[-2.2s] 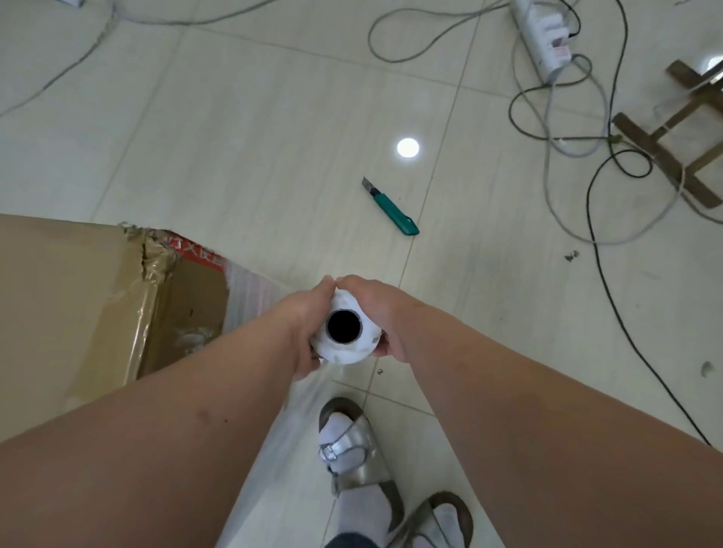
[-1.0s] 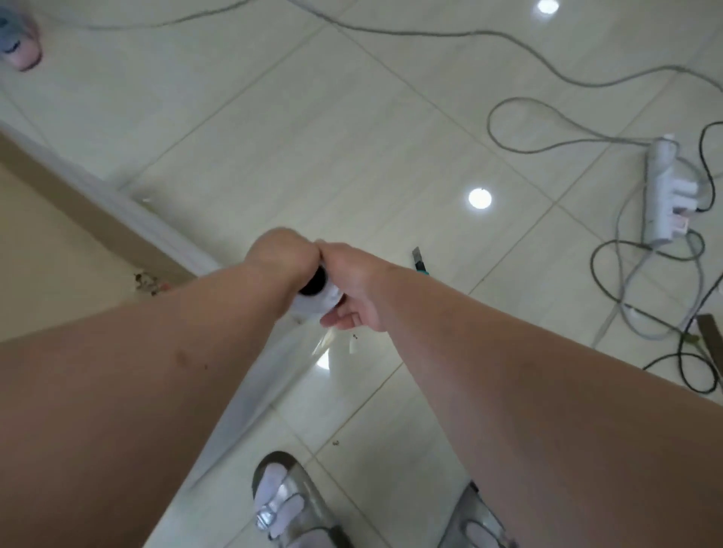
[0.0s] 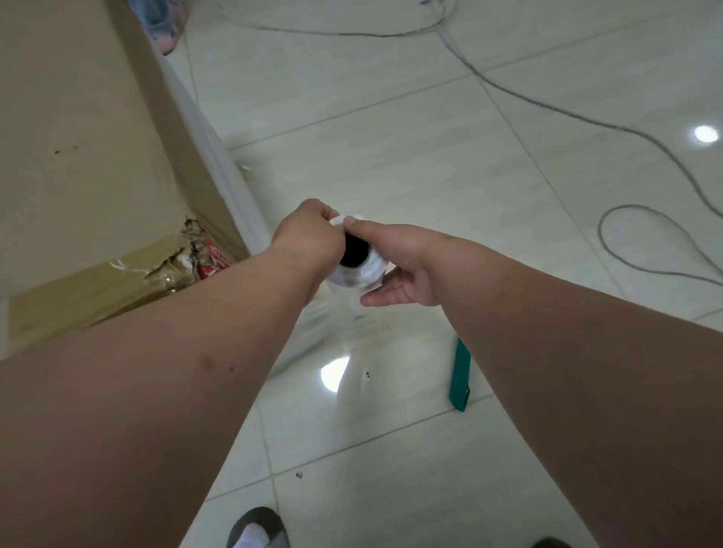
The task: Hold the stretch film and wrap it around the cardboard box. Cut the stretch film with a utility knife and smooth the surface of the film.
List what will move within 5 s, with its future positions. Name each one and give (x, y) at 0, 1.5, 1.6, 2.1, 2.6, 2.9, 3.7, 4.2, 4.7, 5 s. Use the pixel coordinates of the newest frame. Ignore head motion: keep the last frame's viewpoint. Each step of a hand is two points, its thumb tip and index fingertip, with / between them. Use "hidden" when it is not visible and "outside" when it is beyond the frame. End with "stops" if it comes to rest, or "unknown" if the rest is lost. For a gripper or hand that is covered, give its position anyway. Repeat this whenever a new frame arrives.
white stretch film roll: (357, 258) (359, 265) (362, 264) (369, 265) (363, 257) (356, 259) (345, 239) (340, 236) stops
green utility knife: (461, 371) (461, 371) (461, 371) (460, 372) (436, 342) (416, 306) (377, 330) (365, 324) (355, 317) (348, 314)
left hand: (340, 219)/(343, 218) (385, 193)/(352, 195) (391, 193)/(360, 189) (377, 185)/(353, 192) (383, 173)/(354, 176) (370, 184)/(341, 187) (378, 197)/(339, 180) (366, 194)/(323, 183) (368, 201)/(347, 160) (367, 200)/(347, 160)
right hand: (338, 224)/(352, 257) (410, 261)/(412, 270) (423, 295)/(424, 300) (440, 355)/(441, 351) (432, 317)/(434, 299) (406, 274)/(403, 260) (347, 291)/(357, 260) (344, 282)/(357, 288) (344, 273)/(341, 278) (340, 276)/(336, 281)

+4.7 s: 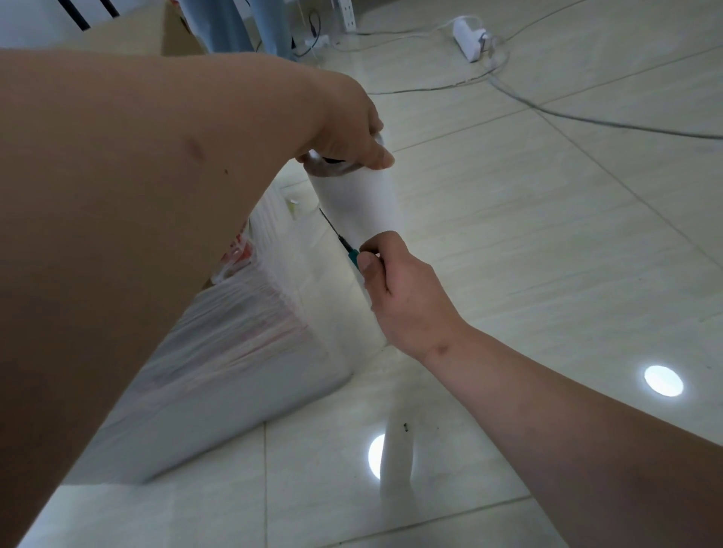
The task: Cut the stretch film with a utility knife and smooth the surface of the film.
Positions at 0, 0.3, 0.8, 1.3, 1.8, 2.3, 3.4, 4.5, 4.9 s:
white stretch film roll: (364, 217) (363, 220) (364, 226) (366, 233) (369, 239) (365, 226) hidden hidden hidden
green utility knife: (356, 256) (351, 265) (367, 290) (395, 321) (430, 335) (368, 273) hidden hidden hidden
right hand: (364, 250)/(362, 263) (361, 260)/(358, 271) (377, 286)/(371, 297) (403, 313)/(400, 325) (436, 322)/(442, 343) (373, 265)/(378, 284) unknown

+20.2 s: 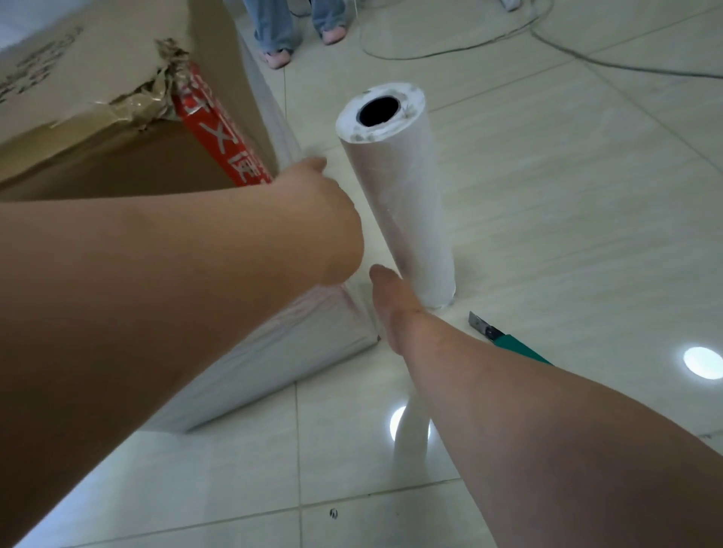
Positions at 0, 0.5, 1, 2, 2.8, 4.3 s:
right hand: (372, 276)/(367, 285) (365, 287)/(358, 300) (408, 318)/(402, 312) (294, 345)/(278, 318) (286, 374)/(241, 340) (363, 367)/(322, 331)

